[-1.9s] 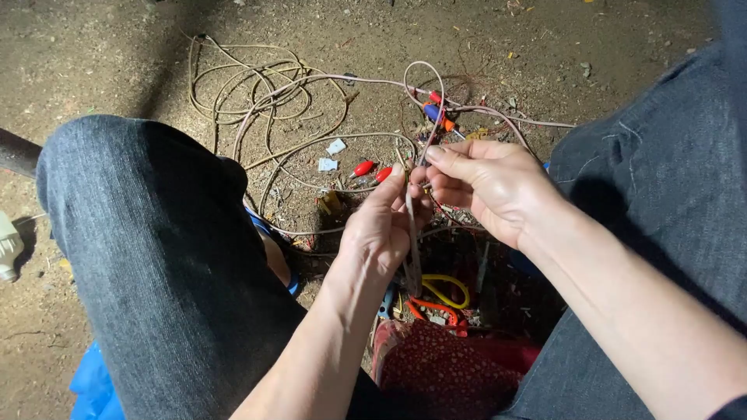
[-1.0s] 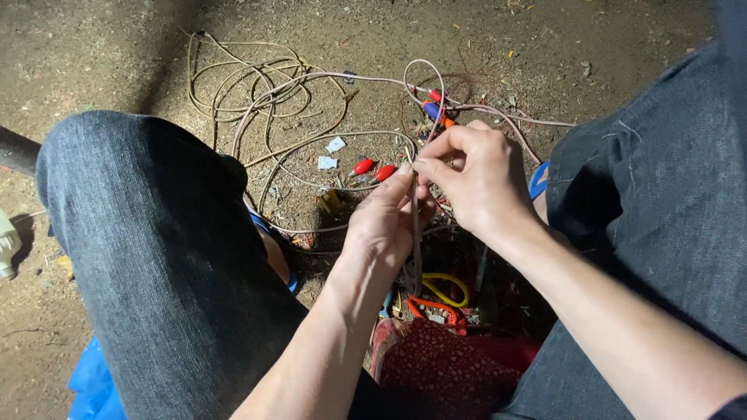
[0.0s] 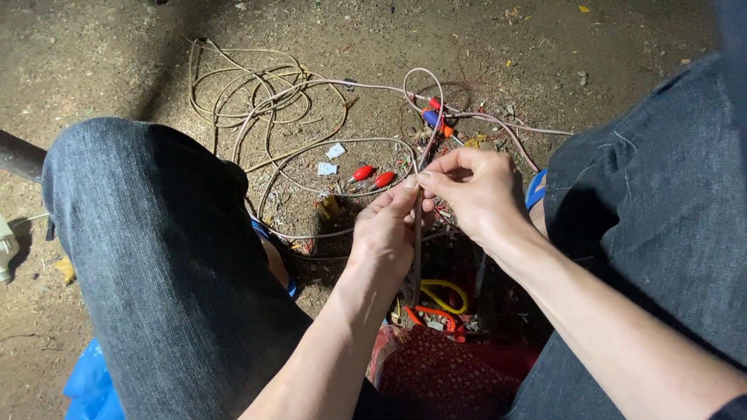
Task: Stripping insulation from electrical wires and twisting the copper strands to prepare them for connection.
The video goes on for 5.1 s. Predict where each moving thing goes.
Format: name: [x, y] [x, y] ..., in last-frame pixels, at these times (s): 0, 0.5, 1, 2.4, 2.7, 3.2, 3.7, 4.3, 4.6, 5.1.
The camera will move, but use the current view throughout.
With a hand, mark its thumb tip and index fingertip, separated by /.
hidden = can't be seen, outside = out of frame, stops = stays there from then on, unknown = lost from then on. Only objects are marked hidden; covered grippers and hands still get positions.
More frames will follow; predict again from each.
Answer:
pale pink electrical wire: [418, 212] [418, 212] [417, 213] [417, 223] stops
left hand: [412, 181]/[415, 185] [412, 181]/[415, 185] [409, 180]/[414, 184] [408, 188]/[411, 196] [410, 189]/[412, 196] [408, 187]/[410, 196] [411, 186]/[414, 195] [404, 189]/[406, 196] [406, 190]/[407, 198] [412, 200]/[410, 218]
right hand: [428, 178]/[429, 176] [425, 175]/[425, 173] [420, 170]/[427, 180] [424, 189]/[425, 189] [424, 190]/[424, 188] [424, 189]/[424, 188] [424, 185]/[425, 188] [419, 186]/[422, 189] [419, 187]/[423, 191] [419, 198]/[422, 204]

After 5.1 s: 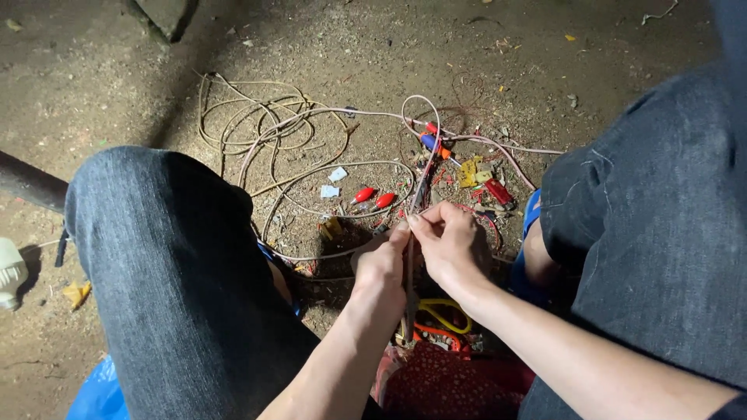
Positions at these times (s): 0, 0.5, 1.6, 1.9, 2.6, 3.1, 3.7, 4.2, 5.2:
pale pink electrical wire: [410, 247] [407, 249] [409, 245] [406, 246] [405, 247] [399, 241] [391, 236] [392, 237] [392, 255]
left hand: [408, 221]/[407, 238] [408, 218]/[407, 227] [404, 214]/[410, 230] [399, 218]/[408, 228] [399, 215]/[405, 222] [395, 213]/[402, 223] [384, 200]/[391, 205] [385, 204]/[389, 209] [394, 224]/[389, 243]
right hand: [414, 219]/[418, 224] [415, 211]/[420, 223] [406, 208]/[409, 212] [402, 210]/[407, 214] [403, 206]/[406, 210] [397, 202]/[404, 206] [399, 186]/[403, 197] [394, 194]/[399, 202] [397, 222]/[403, 231]

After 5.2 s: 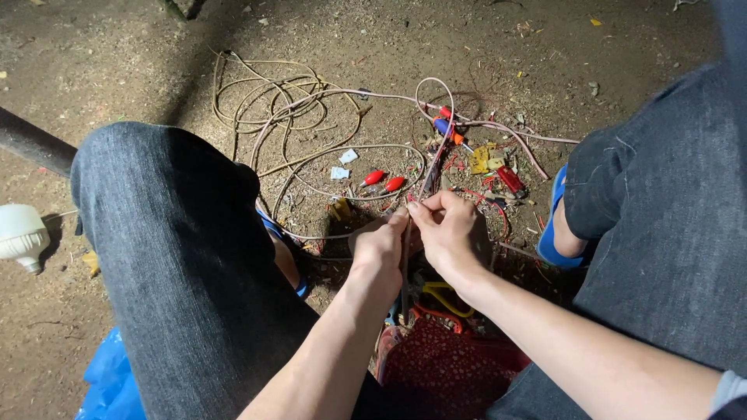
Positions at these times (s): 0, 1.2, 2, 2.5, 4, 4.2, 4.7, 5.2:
left hand: [409, 205]/[403, 225] [417, 210]/[411, 230] [411, 203]/[410, 212] [412, 200]/[414, 208] [410, 205]/[406, 216] [408, 209]/[404, 219] [405, 215]/[410, 218] [424, 200]/[418, 202]
right hand: [412, 204]/[418, 213] [415, 207]/[420, 222] [425, 187]/[425, 198] [431, 175]/[425, 186] [407, 202]/[418, 213] [406, 203]/[417, 211] [411, 201]/[419, 208] [424, 184]/[427, 190]

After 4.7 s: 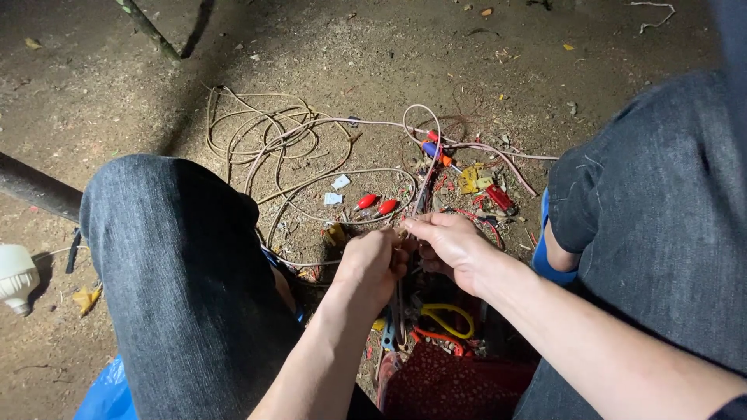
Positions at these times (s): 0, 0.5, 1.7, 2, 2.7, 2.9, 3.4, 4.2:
pale pink electrical wire: [404, 252] [402, 249] [408, 239] [408, 238] [408, 231] [405, 237] [404, 239] [407, 250]
left hand: [396, 233]/[400, 236] [413, 218]/[407, 220] [410, 209]/[406, 213] [413, 214]/[408, 219] [401, 207]/[401, 208] [395, 206]/[397, 202] [392, 205]/[390, 201] [398, 217]/[392, 215]
right hand: [400, 220]/[408, 226] [412, 202]/[415, 208] [411, 189]/[407, 195] [408, 191]/[407, 199] [425, 173]/[424, 184] [416, 188]/[416, 198] [403, 195]/[411, 206] [398, 213]/[409, 221]

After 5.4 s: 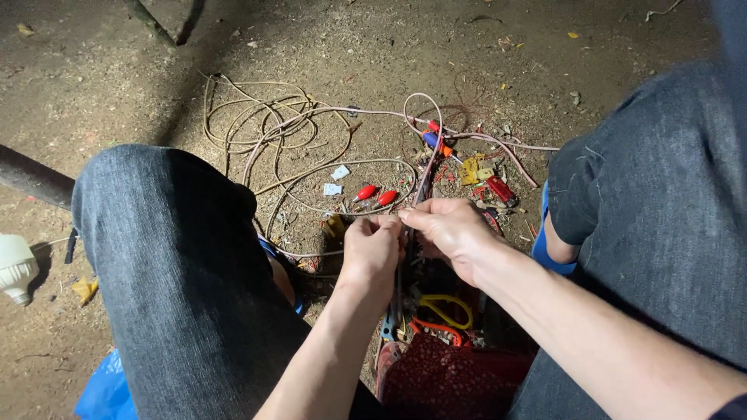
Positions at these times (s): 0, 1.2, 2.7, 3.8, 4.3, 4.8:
left hand: [393, 223]/[399, 230] [388, 201]/[390, 211] [394, 214]/[392, 228] [395, 217]/[394, 228] [398, 214]/[392, 220] [390, 210]/[384, 213]
right hand: [396, 215]/[403, 220] [391, 190]/[400, 198] [404, 193]/[405, 202] [402, 199]/[418, 212] [405, 203]/[425, 219] [416, 218]/[405, 217]

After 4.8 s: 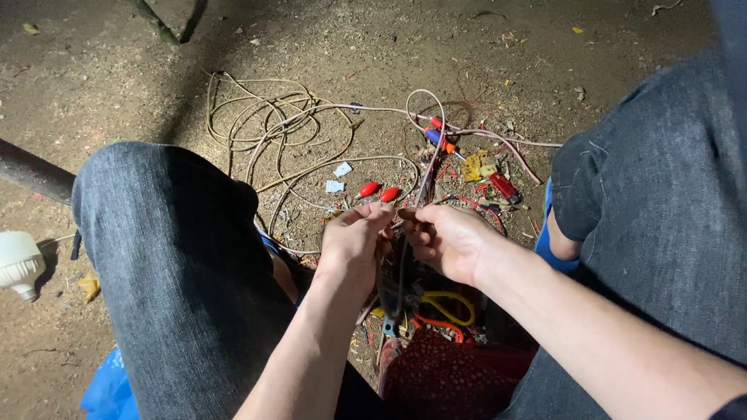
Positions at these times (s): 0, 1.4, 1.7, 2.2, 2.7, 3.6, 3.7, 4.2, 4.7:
left hand: [391, 206]/[386, 209] [399, 207]/[392, 219] [391, 208]/[392, 221] [397, 211]/[400, 227] [388, 212]/[396, 233] [386, 214]/[404, 220] [383, 212]/[396, 214] [395, 203]/[391, 216] [404, 211]/[405, 222]
right hand: [418, 213]/[407, 213] [403, 197]/[412, 211] [401, 185]/[412, 231] [405, 209]/[406, 231] [402, 213]/[405, 234] [395, 220]/[410, 238] [395, 218]/[409, 237] [404, 216]/[412, 234] [409, 208]/[416, 229]

